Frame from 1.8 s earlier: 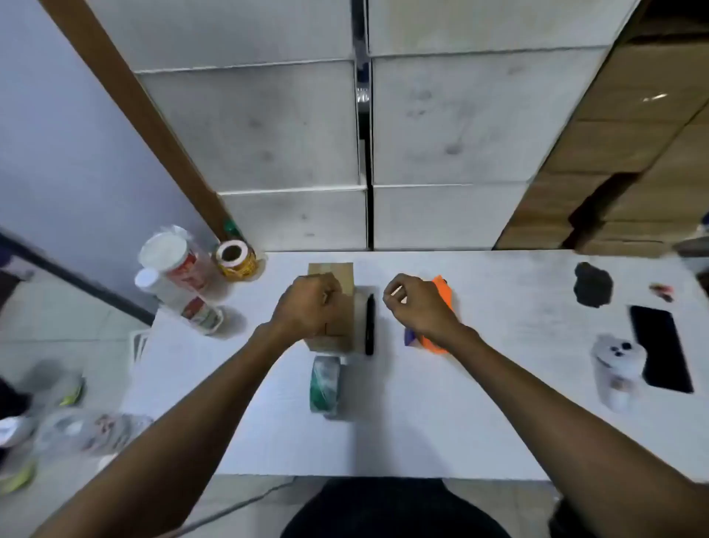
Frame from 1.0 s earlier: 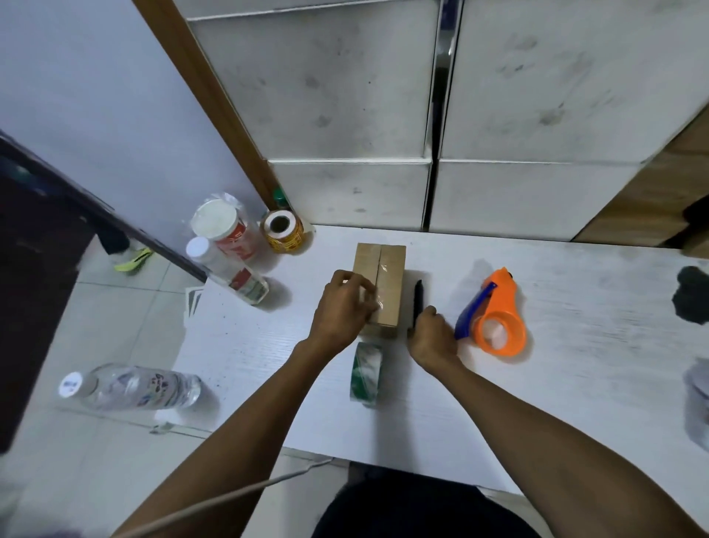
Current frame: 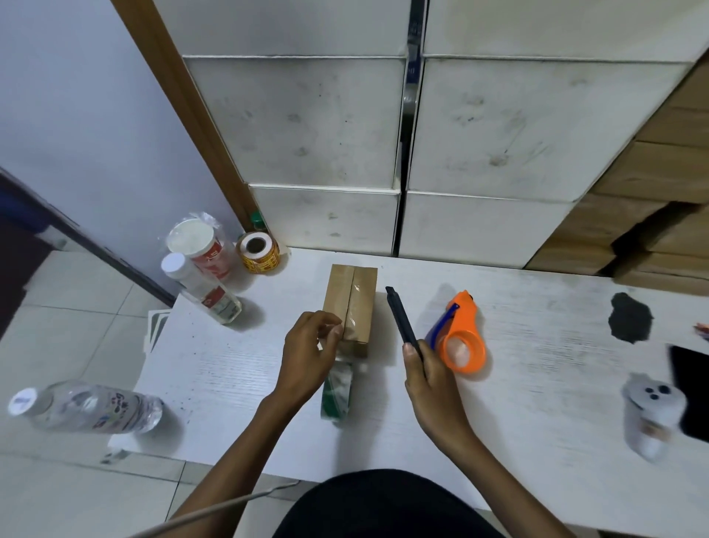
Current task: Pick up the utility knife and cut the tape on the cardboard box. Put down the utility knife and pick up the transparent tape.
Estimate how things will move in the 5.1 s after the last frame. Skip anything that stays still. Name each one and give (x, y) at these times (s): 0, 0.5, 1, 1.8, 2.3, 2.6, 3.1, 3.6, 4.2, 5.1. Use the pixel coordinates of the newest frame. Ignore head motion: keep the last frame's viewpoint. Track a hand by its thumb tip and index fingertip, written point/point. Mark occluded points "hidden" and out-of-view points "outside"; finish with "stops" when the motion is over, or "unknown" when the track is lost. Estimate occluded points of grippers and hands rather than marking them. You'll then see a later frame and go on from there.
black utility knife: (404, 325) (395, 323) (388, 338) (359, 364) (359, 362) (364, 363) (378, 368) (409, 358) (395, 339) (386, 335)
left hand: (336, 328)/(341, 326) (351, 344)/(349, 322) (349, 387)/(345, 308) (349, 398)/(349, 314) (347, 396)/(348, 314) (346, 395)/(348, 313) (347, 398)/(348, 313) (346, 400)/(348, 313) (345, 400)/(348, 313) (340, 404)/(349, 317)
right hand: (404, 345)/(411, 373) (399, 342)/(414, 374) (408, 346)/(398, 370) (365, 364)/(355, 362) (365, 364)/(361, 363) (371, 365)/(364, 363) (386, 370)/(382, 375) (414, 365)/(413, 373) (401, 371)/(402, 360) (334, 384)/(346, 406)

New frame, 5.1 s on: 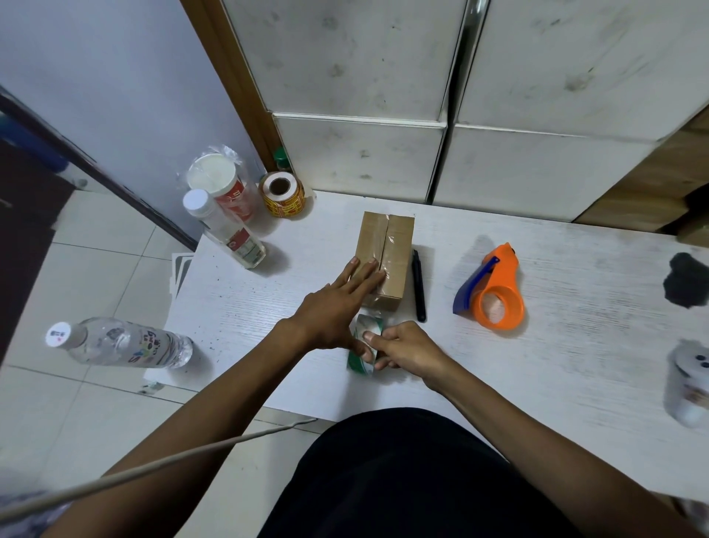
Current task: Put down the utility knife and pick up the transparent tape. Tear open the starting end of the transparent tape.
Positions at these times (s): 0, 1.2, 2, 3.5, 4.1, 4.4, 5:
transparent tape roll with green and white core: (364, 345) (367, 356) (374, 357) (374, 359) (373, 359) (373, 354) (381, 357)
left hand: (370, 354)/(382, 266) (378, 324)/(375, 255) (379, 287)/(386, 268) (374, 344)/(374, 338) (367, 338)/(374, 333) (350, 347)/(364, 339) (370, 336)/(371, 328)
right hand: (363, 334)/(374, 356) (363, 352)/(378, 371) (371, 353)/(383, 372) (370, 358)/(382, 377) (369, 361)/(391, 375) (369, 356)/(391, 373) (381, 347)/(381, 333)

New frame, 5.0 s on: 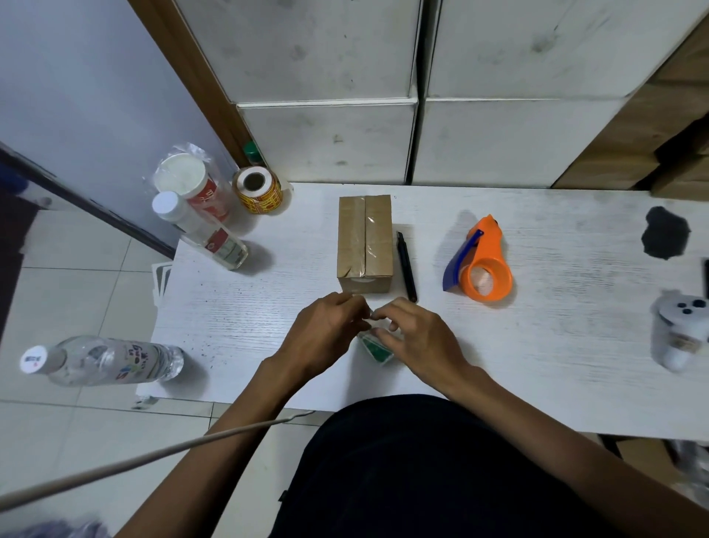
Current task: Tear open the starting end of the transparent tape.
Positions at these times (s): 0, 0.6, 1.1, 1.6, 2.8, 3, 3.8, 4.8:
transparent tape roll with green and white core: (377, 342) (365, 326) (361, 334) (360, 335) (358, 341) (360, 338) (362, 342) (364, 328)
left hand: (363, 322)/(364, 314) (361, 316)/(361, 295) (361, 347)/(361, 345) (358, 338)/(349, 318) (361, 342)/(330, 310) (359, 336)/(336, 312) (340, 350)/(343, 340) (362, 323)/(342, 306)
right hand: (375, 332)/(374, 317) (375, 320)/(374, 314) (369, 343)/(372, 342) (369, 338)/(373, 340) (364, 345)/(383, 342) (366, 340)/(380, 330) (359, 357)/(368, 331) (367, 345)/(362, 333)

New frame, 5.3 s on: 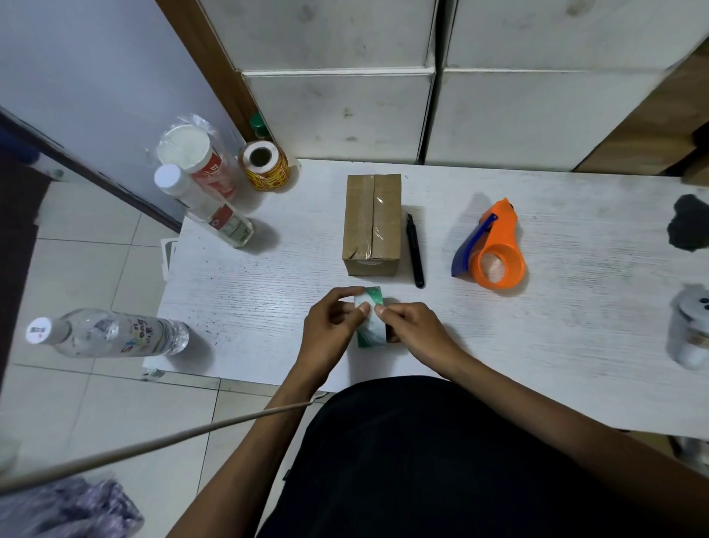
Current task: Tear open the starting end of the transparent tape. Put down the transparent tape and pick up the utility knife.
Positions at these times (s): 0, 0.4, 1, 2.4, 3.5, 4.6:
transparent tape roll with green and white core: (370, 317) (372, 317) (375, 313) (561, 246) (578, 251) (578, 251)
left hand: (365, 305)/(365, 291) (368, 299)/(371, 285) (366, 300)/(369, 283) (442, 291)/(449, 290) (468, 279)/(468, 258) (392, 250)/(391, 238)
right hand: (374, 304)/(385, 331) (374, 303)/(385, 331) (388, 293)/(383, 322) (550, 279)/(554, 260) (512, 275)/(508, 264) (438, 269)/(428, 253)

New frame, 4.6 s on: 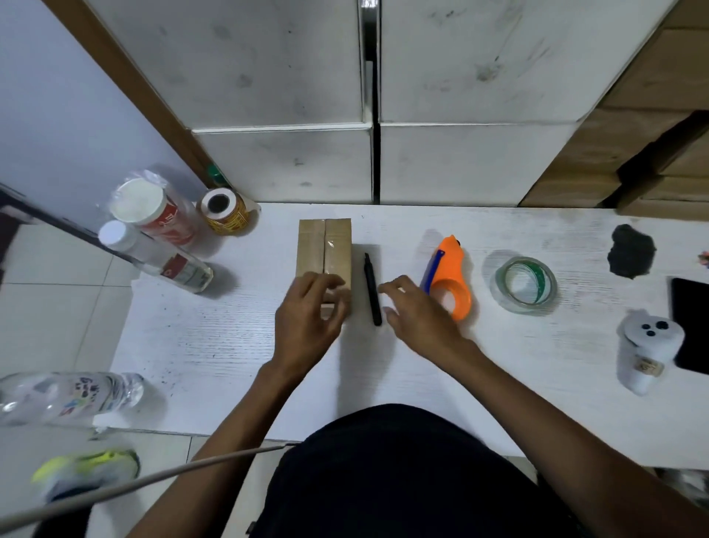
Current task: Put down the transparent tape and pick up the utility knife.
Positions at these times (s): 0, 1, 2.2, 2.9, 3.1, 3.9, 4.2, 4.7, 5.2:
black utility knife: (372, 289) (393, 276) (386, 278) (394, 242) (388, 238) (401, 236) (408, 251) (390, 274) (380, 270)
left hand: (340, 295)/(339, 283) (335, 292)/(324, 260) stops
right hand: (392, 308)/(381, 293) (392, 316)/(386, 320) (378, 298)/(398, 292) (402, 262)/(385, 268) (400, 254)/(392, 273) (397, 262)/(388, 271) (388, 260)/(387, 277) (384, 282)/(395, 288) (382, 281)/(387, 287)

